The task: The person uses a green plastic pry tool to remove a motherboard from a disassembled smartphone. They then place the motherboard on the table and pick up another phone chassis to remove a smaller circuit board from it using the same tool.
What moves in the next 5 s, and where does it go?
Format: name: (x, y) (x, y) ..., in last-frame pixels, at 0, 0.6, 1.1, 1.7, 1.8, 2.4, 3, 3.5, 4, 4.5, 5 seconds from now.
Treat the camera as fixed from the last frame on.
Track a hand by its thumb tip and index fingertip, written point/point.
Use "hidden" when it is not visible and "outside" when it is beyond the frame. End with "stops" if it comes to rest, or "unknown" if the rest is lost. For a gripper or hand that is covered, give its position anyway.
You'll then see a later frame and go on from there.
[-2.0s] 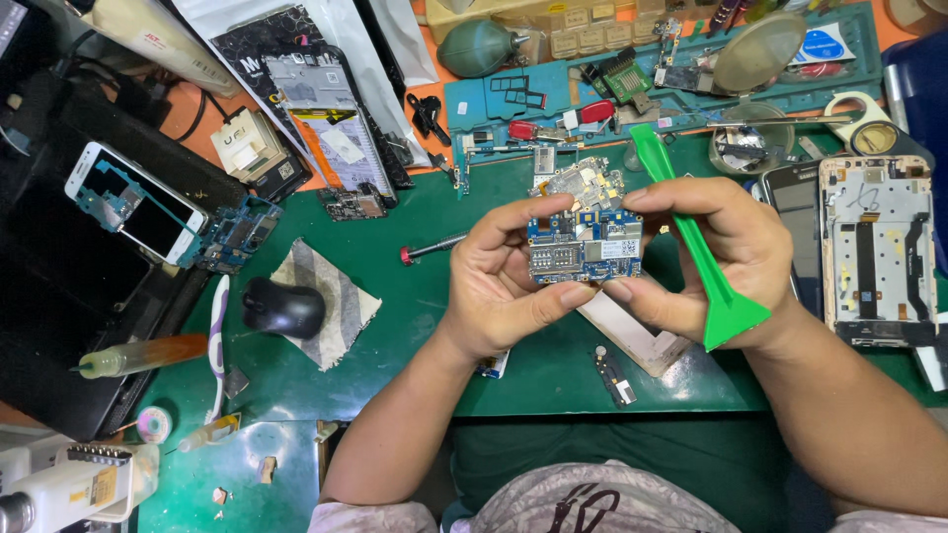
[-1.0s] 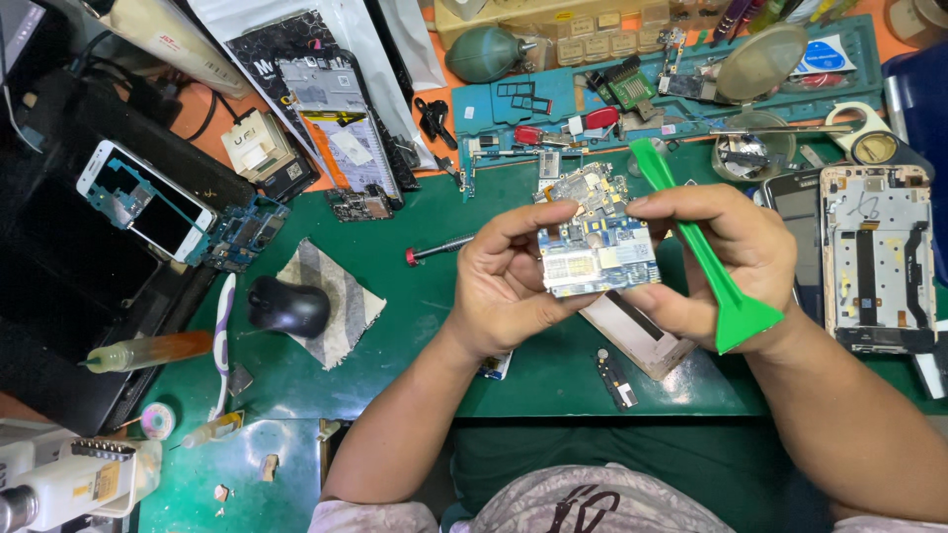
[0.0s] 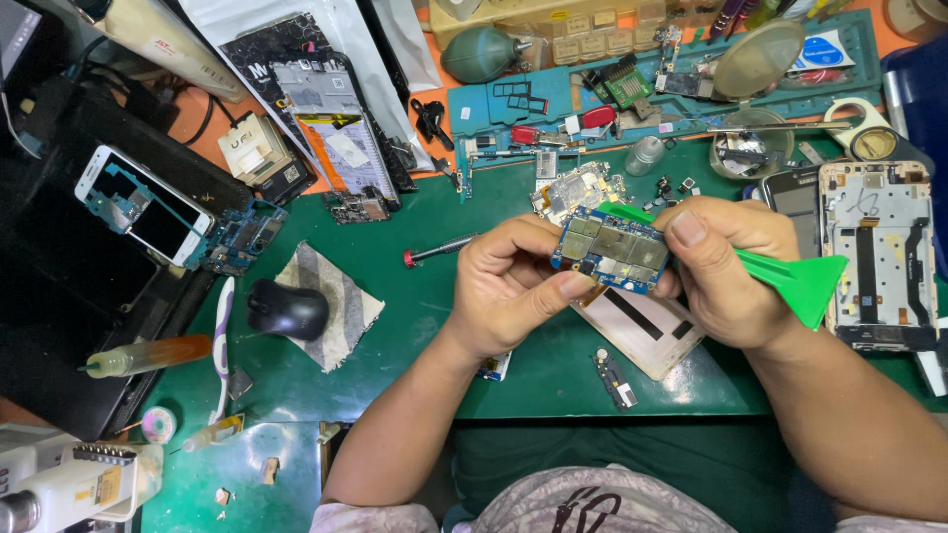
green plastic pry tool: (745, 261) (743, 263) (730, 269) (764, 235) (774, 246) (692, 320) (729, 322) (707, 456) (702, 453) (687, 445) (691, 433)
blue motherboard with metal shields: (610, 250) (611, 252) (604, 283) (567, 263) (533, 258) (567, 261) (625, 252) (653, 388) (642, 405) (625, 411) (616, 386)
white phone display frame with black ribbons: (496, 363) (496, 363) (496, 363) (496, 363) (496, 363) (496, 363) (496, 363) (498, 320) (458, 318) (446, 311) (446, 311)
left hand: (581, 281)/(560, 261) (581, 283)/(560, 262) (515, 242)/(572, 277) (538, 300)/(570, 224) (529, 301)/(542, 183) (576, 302)/(545, 234) (506, 308)/(501, 164) (522, 362)/(465, 301) (446, 364)/(434, 299) (612, 400)/(593, 332) (600, 388)/(584, 325)
right hand: (677, 220)/(652, 255) (677, 222)/(651, 257) (653, 243)/(662, 288) (807, 197)/(671, 173) (783, 215)/(694, 168) (595, 290)/(615, 218) (638, 268)/(688, 202) (651, 374)/(698, 356) (646, 388)/(683, 358) (638, 393)/(648, 343) (635, 382)/(653, 333)

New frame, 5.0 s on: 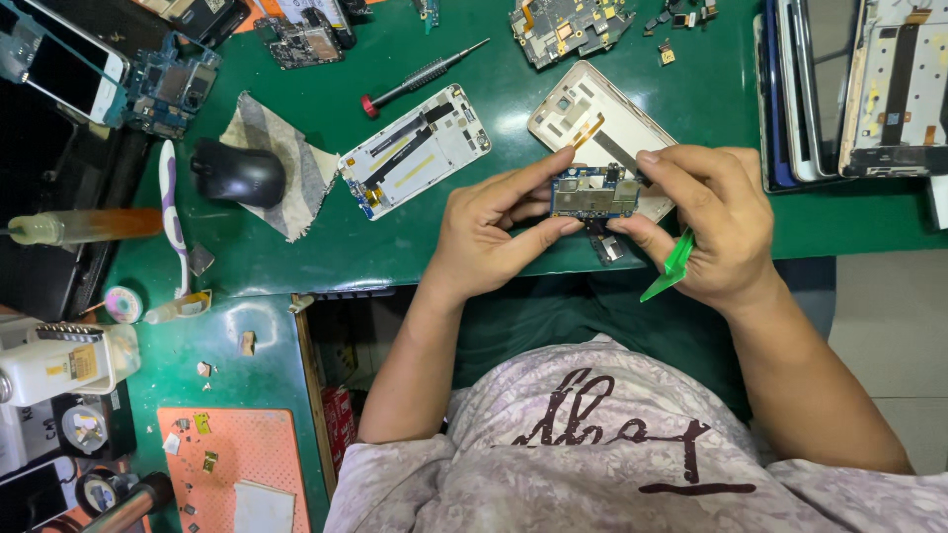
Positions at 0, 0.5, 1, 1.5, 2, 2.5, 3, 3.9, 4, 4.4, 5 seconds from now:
green plastic pry tool: (674, 264) (688, 255) (664, 227) (650, 224) (675, 234) (646, 232) (659, 239) (662, 97) stops
blue motherboard with metal shields: (594, 194) (617, 166) (610, 143) (594, 154) (597, 160) (597, 160) (597, 160) (597, 160) hidden hidden hidden
dark motherboard with orange flex cable: (567, 27) (567, 27) (567, 27) (567, 27) (567, 27) (567, 27) (567, 27) (580, 109) (591, 171) (592, 192) (594, 200)
rose gold phone back cover: (604, 133) (604, 133) (604, 133) (598, 146) (606, 144) (591, 163) (583, 190) (584, 167) stops
small black speaker module: (606, 244) (606, 244) (601, 238) (597, 239) (601, 236) hidden hidden hidden (431, 167) stops
left hand: (579, 228)/(563, 153) (576, 231)/(547, 132) (592, 229)/(587, 220) (586, 228)/(583, 218) (617, 289)/(626, 257) (516, 237)/(507, 213) (495, 177)/(473, 140) (555, 145)/outside (571, 196)/(515, 68) (574, 222)/(489, 116) (576, 232)/(483, 123)
right hand: (617, 217)/(641, 155) (634, 201)/(679, 146) (627, 177)/(669, 126) (612, 180)/(646, 134) (650, 174)/(663, 157) (585, 221)/(629, 152) (629, 214)/(656, 162) (638, 173)/(696, 106) (604, 223)/(675, 125) (614, 213)/(652, 141) (612, 223)/(651, 146)

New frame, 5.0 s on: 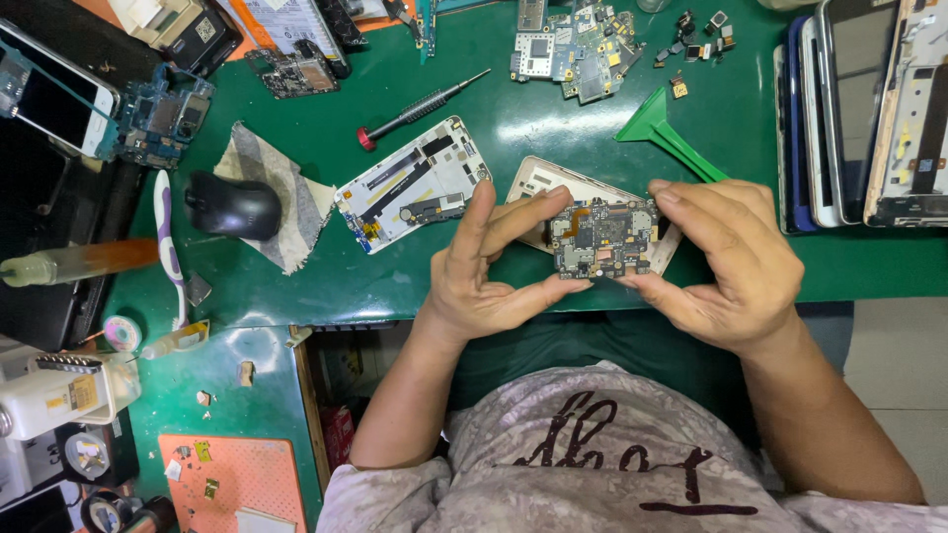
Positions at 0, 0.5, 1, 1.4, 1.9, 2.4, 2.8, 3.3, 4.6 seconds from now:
left hand: (583, 284)/(484, 186) (586, 278)/(562, 209) (587, 294)/(546, 228) (584, 292)/(533, 220) (579, 293)/(570, 261) (584, 293)/(576, 260) (580, 296)/(569, 260) (583, 302)/(568, 270) (521, 239)/(486, 182)
right hand: (621, 277)/(664, 200) (622, 277)/(668, 210) (624, 279)/(662, 209) (621, 281)/(661, 211) (621, 282)/(662, 217) (622, 284)/(667, 217) (624, 284)/(665, 217) (620, 289)/(659, 222) (665, 255)/(666, 252)

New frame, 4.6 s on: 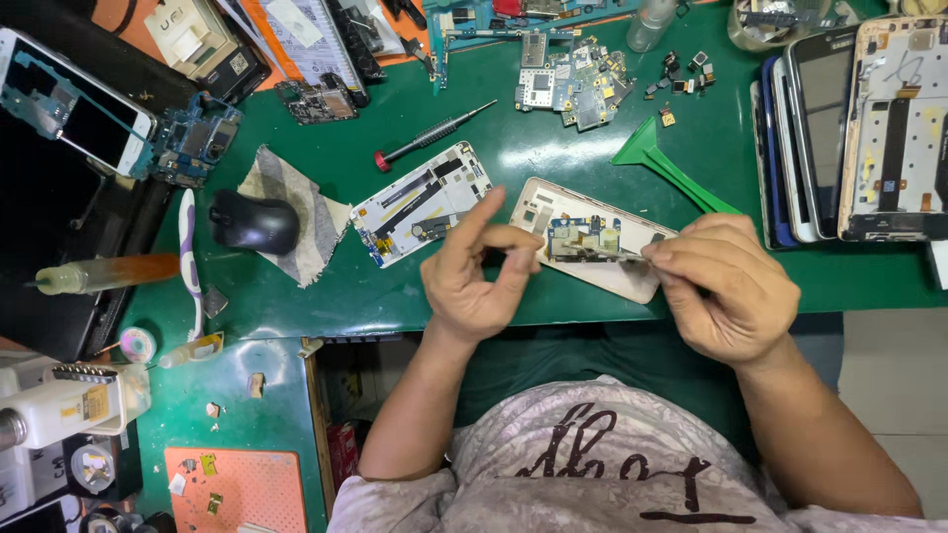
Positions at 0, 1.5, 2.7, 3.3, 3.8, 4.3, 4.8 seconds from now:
dark motherboard with orange flex cable: (607, 256) (609, 257) (599, 253) (599, 259) (703, 237) (704, 241) (690, 232)
teal L-shaped circuit board: (535, 49) (535, 49) (531, 85) (520, 84) (512, 83) stops
left hand: (527, 249)/(495, 196) (539, 179)/(534, 124) (535, 145)/(559, 26) (542, 166)/(576, 112) (567, 236)/(567, 199) (574, 263)/(577, 235) (590, 238)/(611, 207)
right hand: (658, 263)/(660, 260) (599, 288)/(623, 219) (588, 282)/(617, 238) (580, 276)/(627, 244) (721, 257)/(770, 263) (720, 247)/(759, 214) (704, 243)/(745, 194)

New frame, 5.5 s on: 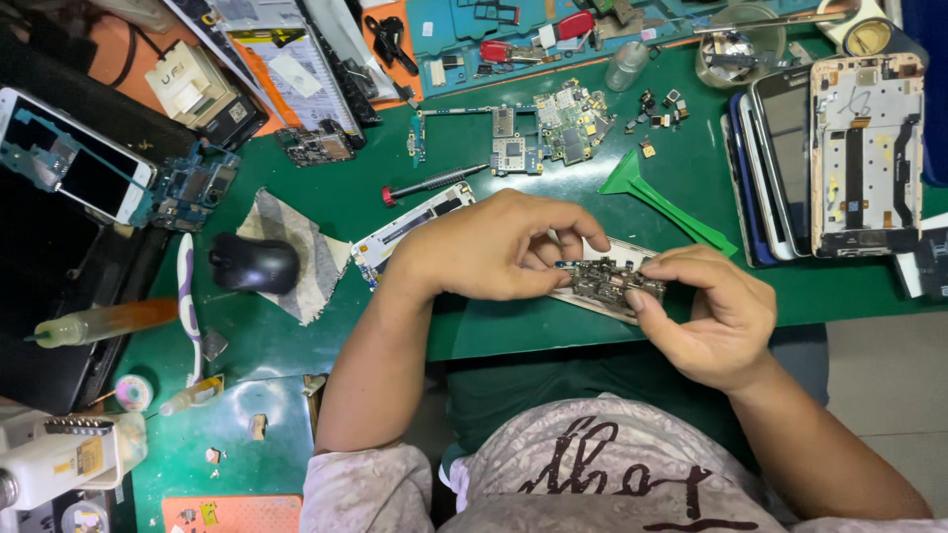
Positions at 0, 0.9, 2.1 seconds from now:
blue motherboard with metal shields: (581, 271) (601, 268) (597, 275)
dark motherboard with orange flex cable: (615, 283) (592, 262) (590, 271)
left hand: (563, 278)/(601, 253) (527, 184)/(520, 93) (580, 173)/(547, 96)
right hand: (632, 289)/(654, 270) (622, 282)/(642, 283) (610, 279)/(624, 265)

